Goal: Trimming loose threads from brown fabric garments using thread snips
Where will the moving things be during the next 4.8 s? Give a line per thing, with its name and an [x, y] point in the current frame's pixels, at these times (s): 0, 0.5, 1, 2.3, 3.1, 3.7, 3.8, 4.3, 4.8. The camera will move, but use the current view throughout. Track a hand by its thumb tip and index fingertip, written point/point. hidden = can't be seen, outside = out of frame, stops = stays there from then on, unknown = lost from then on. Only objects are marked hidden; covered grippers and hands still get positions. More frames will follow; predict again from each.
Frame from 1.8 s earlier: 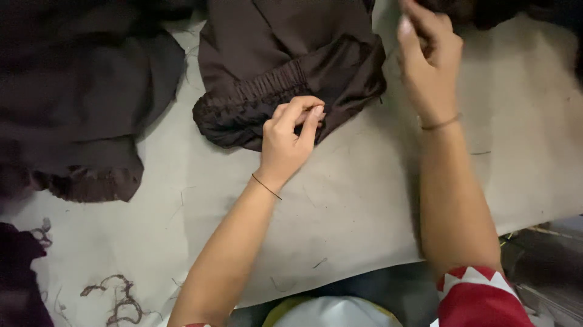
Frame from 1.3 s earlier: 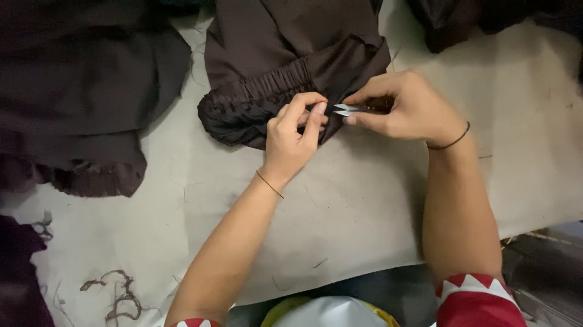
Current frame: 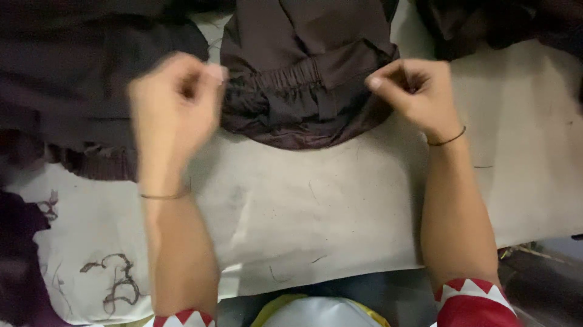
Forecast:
brown trousers with elastic waistband: [310, 64] [307, 66] [309, 57] [308, 53] [313, 42] [319, 43] [323, 43] [324, 54] [296, 47]
metal thread snips: [408, 77] [367, 115] [344, 114] [345, 120] [360, 152] [358, 109] [364, 103] [381, 83] [421, 62]
left hand: [221, 71]/[211, 98] [319, 133]/[319, 125] [310, 106]/[314, 104] [215, 103]/[214, 99] [238, 64]/[232, 59] [266, 76]/[262, 67] [277, 89]/[274, 73] [264, 135]/[280, 102] [150, 77]/[128, 53]
right hand: [370, 79]/[371, 84] [349, 125]/[348, 126] [338, 122]/[332, 113] [316, 135]/[320, 115] [350, 166]/[346, 163] [321, 111]/[321, 101] [331, 97]/[327, 87] [358, 106]/[365, 62] [411, 70]/[430, 75]

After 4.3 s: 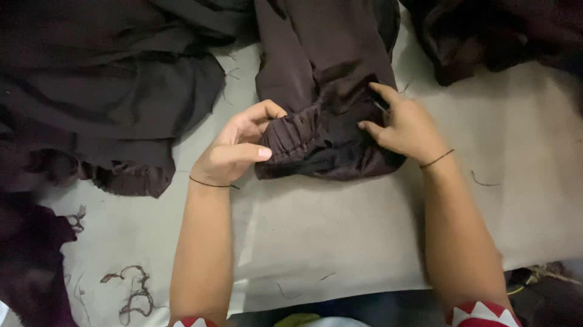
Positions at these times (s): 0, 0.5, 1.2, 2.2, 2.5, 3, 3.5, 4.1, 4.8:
brown trousers with elastic waistband: [328, 82] [302, 76] [299, 43] [316, 55] [324, 66] [322, 76] [319, 70] [317, 80] [314, 82]
metal thread snips: [383, 106] [420, 87] [463, 88] [434, 88] [438, 81] [426, 110] [344, 165] [369, 116] [370, 115]
left hand: [272, 154]/[287, 124] [175, 105]/[159, 86] [172, 119]/[150, 83] [301, 157]/[295, 91] [289, 130]/[290, 126] [269, 107]/[267, 106] [285, 105]/[276, 103] [289, 143]/[291, 123] [326, 161]/[326, 155]
right hand: [362, 127]/[368, 87] [411, 94]/[429, 99] [461, 94]/[461, 81] [405, 97]/[407, 91] [405, 92]/[406, 80] [384, 123]/[380, 91] [342, 174]/[329, 160] [347, 133]/[347, 130] [344, 135]/[345, 130]

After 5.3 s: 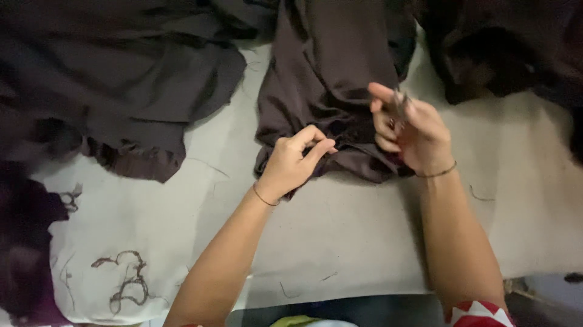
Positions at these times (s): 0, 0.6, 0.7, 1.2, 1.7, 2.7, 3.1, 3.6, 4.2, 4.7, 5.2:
brown trousers with elastic waistband: [335, 86] [336, 93] [337, 94] [341, 95] [343, 95] [350, 103] [334, 88] [339, 95] [339, 84] [348, 85] [347, 82]
metal thread snips: [400, 111] [355, 161] [354, 163] [352, 165] [349, 165] [466, 99] [478, 93] [456, 96] [384, 132] [567, 99] [370, 139]
left hand: [331, 141]/[329, 148] [340, 141]/[333, 148] [342, 143]/[333, 150] [341, 141]/[332, 152] [341, 140]/[332, 151] [339, 185]/[349, 177] [274, 111]/[289, 104] [292, 149]/[278, 154] [340, 190]/[332, 189] [294, 144]/[305, 122] [317, 139]/[315, 112]
right hand: [405, 106]/[371, 90] [344, 171]/[342, 161] [344, 174]/[343, 162] [348, 177]/[346, 168] [344, 176]/[342, 168] [447, 89]/[472, 115] [459, 79]/[458, 99] [435, 82]/[434, 103] [354, 140]/[363, 108] [522, 97]/[574, 73] [347, 146]/[348, 128]

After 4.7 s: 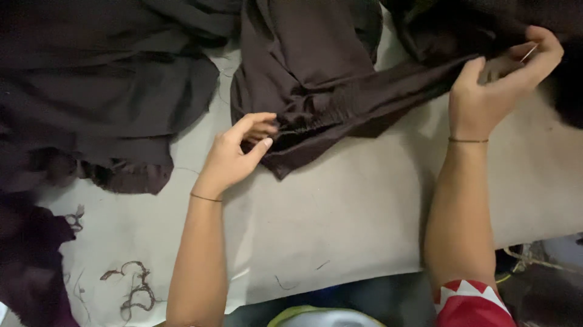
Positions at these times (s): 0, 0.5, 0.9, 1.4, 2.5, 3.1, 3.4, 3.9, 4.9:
brown trousers with elastic waistband: [310, 77] [309, 75] [319, 73] [319, 97] [313, 171] [312, 186] [311, 206] [316, 243] [311, 237]
metal thread snips: [524, 58] [341, 126] [421, 72] [412, 149] [465, 235] [465, 262] [455, 272] outside outside
left hand: [268, 142]/[275, 119] [289, 134]/[284, 107] [267, 128]/[268, 122] [327, 189]/[313, 158] [197, 296]/[214, 278] [220, 278]/[221, 263] [214, 258]/[225, 249] [210, 283]/[216, 292] outside
right hand: [482, 63]/[524, 32] [321, 136]/[319, 118] [403, 84]/[402, 83] [410, 177]/[373, 169] [447, 219]/[460, 218] [438, 260]/[434, 248] [441, 253]/[431, 269] [464, 289]/[449, 313] outside

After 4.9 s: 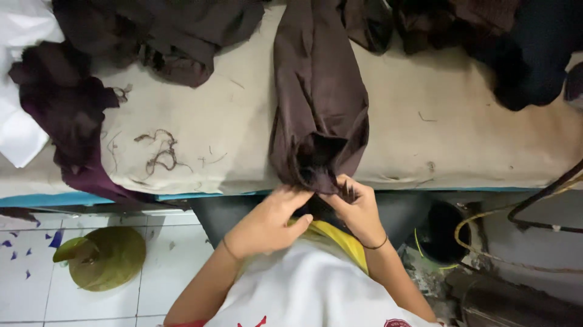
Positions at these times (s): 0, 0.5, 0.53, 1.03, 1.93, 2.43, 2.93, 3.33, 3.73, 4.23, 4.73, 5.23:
brown trousers with elastic waistband: [319, 100] [319, 87] [319, 87] [320, 75] [261, 47] [276, 41] [276, 35] [286, 18] [291, 14] [318, 5] [300, 1] [310, 1]
metal thread snips: [348, 191] [359, 177] [361, 176] [326, 193] [365, 41] [390, 35] [408, 30] [418, 27] [419, 29] [409, 19] [403, 4] outside
right hand: [320, 193]/[327, 193] [339, 176]/[351, 185] [341, 175]/[354, 185] [305, 196]/[307, 198] [350, 37]/[351, 40] [377, 33]/[374, 32] [407, 22]/[390, 15] [426, 16]/[406, 5] [432, 19]/[408, 7] [402, 11]/[387, 14] [389, 20]/outside [406, 5]/outside

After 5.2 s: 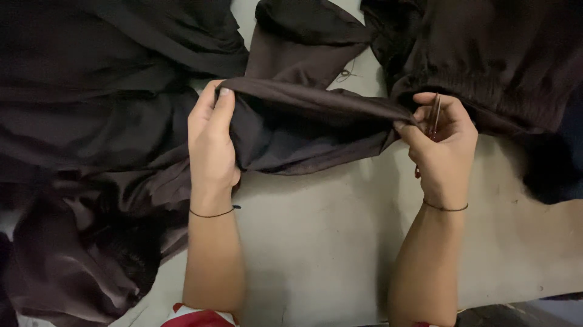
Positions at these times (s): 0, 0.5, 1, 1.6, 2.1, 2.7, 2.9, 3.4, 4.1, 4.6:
brown trousers with elastic waistband: [251, 141] [222, 136] [173, 186] [201, 181] [199, 189] [215, 179] [216, 178] [214, 177] [208, 194] [208, 194]
metal thread snips: [435, 120] [411, 192] [386, 137] [382, 129] [409, 147] [518, 149] [497, 124] [438, 134] [517, 172] [442, 198]
left hand: [229, 89]/[244, 95] [281, 156]/[282, 163] [269, 155]/[273, 155] [284, 121]/[274, 103] [327, 132]/[333, 84] [353, 154]/[358, 150] [336, 144]/[341, 152] [317, 104]/[327, 110] [379, 237]/[389, 220] outside
right hand: [402, 125]/[416, 103] [387, 195]/[377, 179] [375, 129]/[360, 137] [369, 125]/[366, 123] [399, 142]/[399, 165] [510, 155]/[490, 176] [488, 113]/[475, 133] [387, 138]/[404, 104] outside/[578, 179] [512, 178]/[494, 187]

